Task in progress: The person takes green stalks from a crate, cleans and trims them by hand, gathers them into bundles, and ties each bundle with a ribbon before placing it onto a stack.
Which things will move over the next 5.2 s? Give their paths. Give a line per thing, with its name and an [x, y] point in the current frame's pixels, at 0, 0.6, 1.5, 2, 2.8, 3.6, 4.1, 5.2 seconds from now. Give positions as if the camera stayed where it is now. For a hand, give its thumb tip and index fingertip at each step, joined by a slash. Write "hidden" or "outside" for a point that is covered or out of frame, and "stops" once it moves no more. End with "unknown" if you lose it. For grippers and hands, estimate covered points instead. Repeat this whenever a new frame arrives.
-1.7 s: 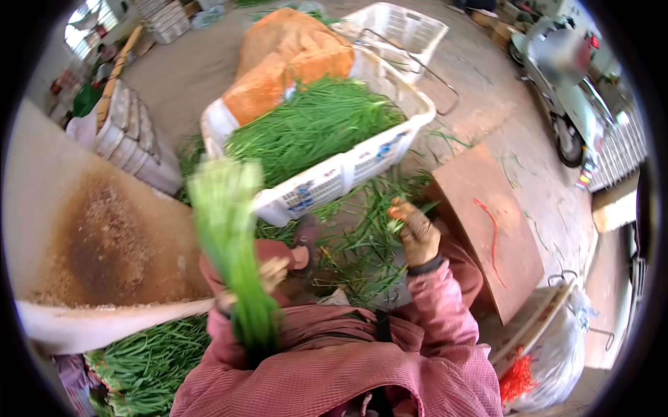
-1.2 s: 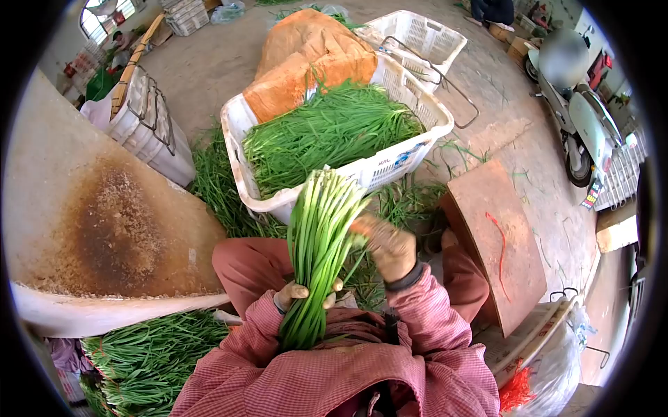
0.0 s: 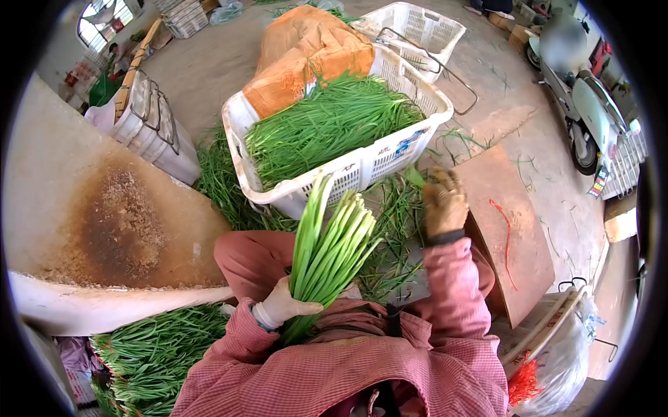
bunch of green stalks: [324, 261] [341, 289] [367, 302] [348, 300] [340, 294] [256, 215] [209, 239] [486, 265]
left hand: [323, 306]/[323, 275] [317, 304]/[310, 238] [365, 315]/[376, 296] [341, 272]/[348, 259] [376, 272]/[394, 211] [191, 164]/[172, 147] [146, 251]/[151, 218] [527, 335]/[543, 314]
right hand: [427, 198]/[430, 192] [373, 243]/[334, 240] [400, 287]/[402, 248] [382, 264]/[373, 232] [351, 238]/[362, 204] [300, 261]/[346, 161] [208, 265]/[179, 211] [501, 240]/[511, 243]

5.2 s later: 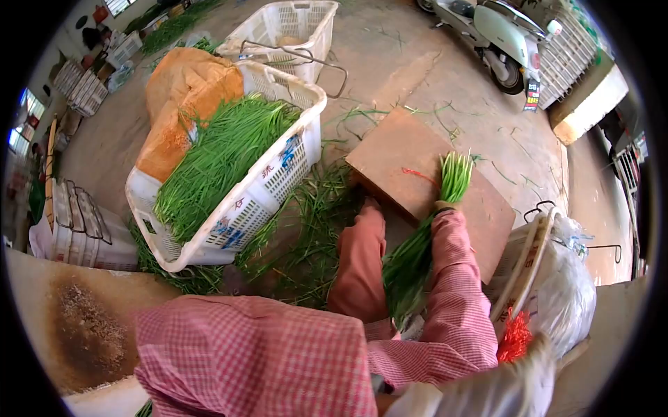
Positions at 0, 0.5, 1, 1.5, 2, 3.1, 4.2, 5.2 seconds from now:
bunch of green stalks: [428, 235] [441, 199] stops
bunch of green stalks: hidden hidden hidden hidden [243, 123] [226, 127] outside [101, 319]
left hand: [398, 393]/[430, 358] [310, 280]/[332, 257] [172, 103]/[178, 84] [267, 131]/[250, 115] [238, 126]/[232, 122] [234, 128]/[228, 110] [260, 140]/[251, 129] [84, 322]/[81, 304]
right hand: [435, 203]/[448, 202] [433, 191]/[464, 185] [322, 171]/[332, 140] [322, 224]/[315, 196] [293, 168]/[300, 140] [217, 122]/[218, 105] outside [113, 339]/[75, 287]

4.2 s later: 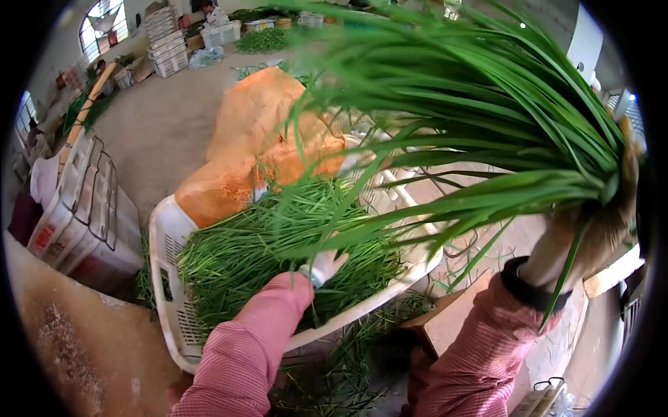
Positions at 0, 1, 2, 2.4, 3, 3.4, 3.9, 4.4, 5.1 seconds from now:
bunch of green stalks: [501, 125] outside outside outside outside outside outside outside outside

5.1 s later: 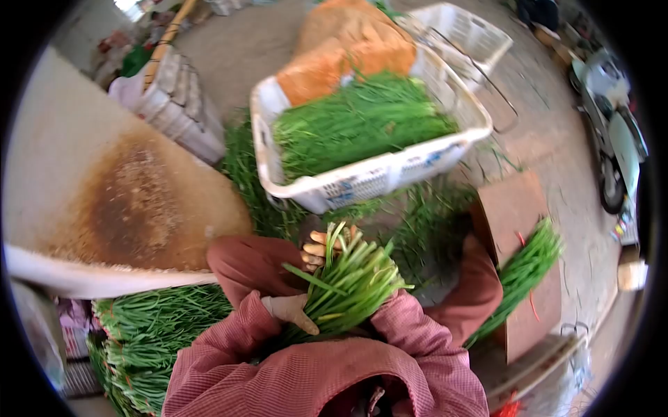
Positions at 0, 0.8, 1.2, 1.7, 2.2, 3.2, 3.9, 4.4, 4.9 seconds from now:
bunch of green stalks: [342, 290] [324, 285] [321, 288] [310, 278] [312, 280] [312, 287] [319, 285] [323, 287] [336, 288]
left hand: [318, 334]/[340, 297] [320, 323]/[321, 300] [313, 326]/[319, 298] [312, 311]/[311, 290] [303, 304]/[311, 288] [300, 308]/[302, 293] [317, 316]/[315, 293] [302, 305]/[317, 294] [322, 325]/[320, 299]
right hand: [359, 231]/[318, 236] [431, 205]/[435, 191] [418, 192]/[416, 188] [332, 290]/[344, 286] [348, 269]/[349, 266] [357, 277]/[354, 281] [355, 285]/[356, 247] [357, 252]/[355, 224] [357, 229]/[354, 221]

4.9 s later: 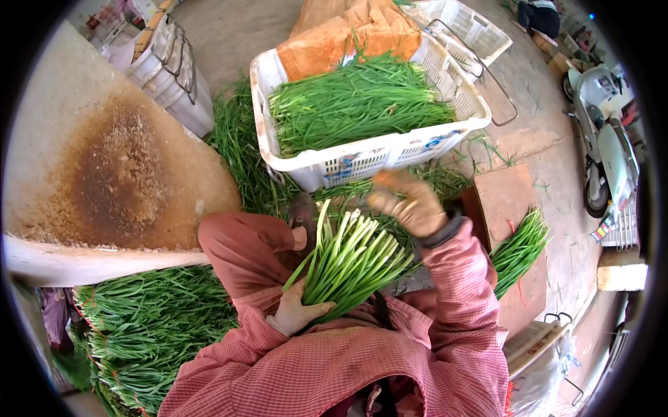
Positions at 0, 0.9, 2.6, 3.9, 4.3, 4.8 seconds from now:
bunch of green stalks: [344, 266] [330, 277] [310, 283] [303, 164] [386, 242] [357, 280]
left hand: [332, 305]/[327, 278] [317, 284]/[329, 279] [342, 260]/[358, 241] [302, 110]/[264, 89] [402, 226]/[409, 143] [377, 249]/[402, 201]
right hand: [376, 203]/[373, 195] [354, 242]/[332, 208] [384, 250]/[375, 245] [340, 236]/[411, 169] [357, 238]/[360, 196] [419, 250]/[426, 215]

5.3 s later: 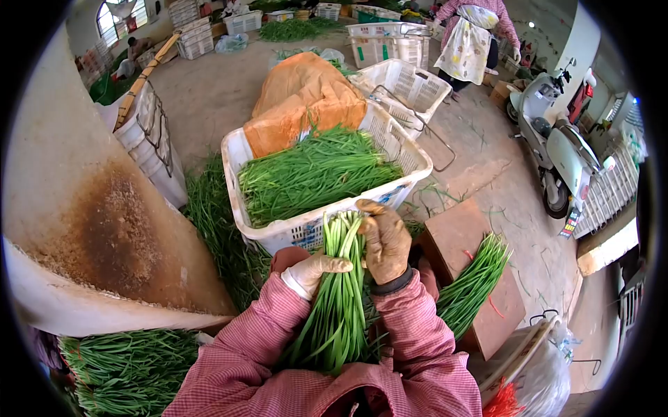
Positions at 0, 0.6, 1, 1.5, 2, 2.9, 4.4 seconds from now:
bunch of green stalks: [337, 297] [339, 294] [336, 298] [331, 293] [357, 319] [297, 184] [391, 277]
left hand: [348, 264]/[359, 251] [349, 265]/[362, 241] [350, 268]/[367, 241] [345, 265]/[356, 242] [367, 274]/[378, 244] [259, 90]/[256, 75] [351, 177]/[350, 170]
right hand: [366, 219]/[366, 211] [371, 268]/[374, 252] [450, 191]/[453, 180] [351, 262]/[355, 250] [358, 246]/[351, 221] [391, 287]/[397, 271] [389, 263]/[386, 243]

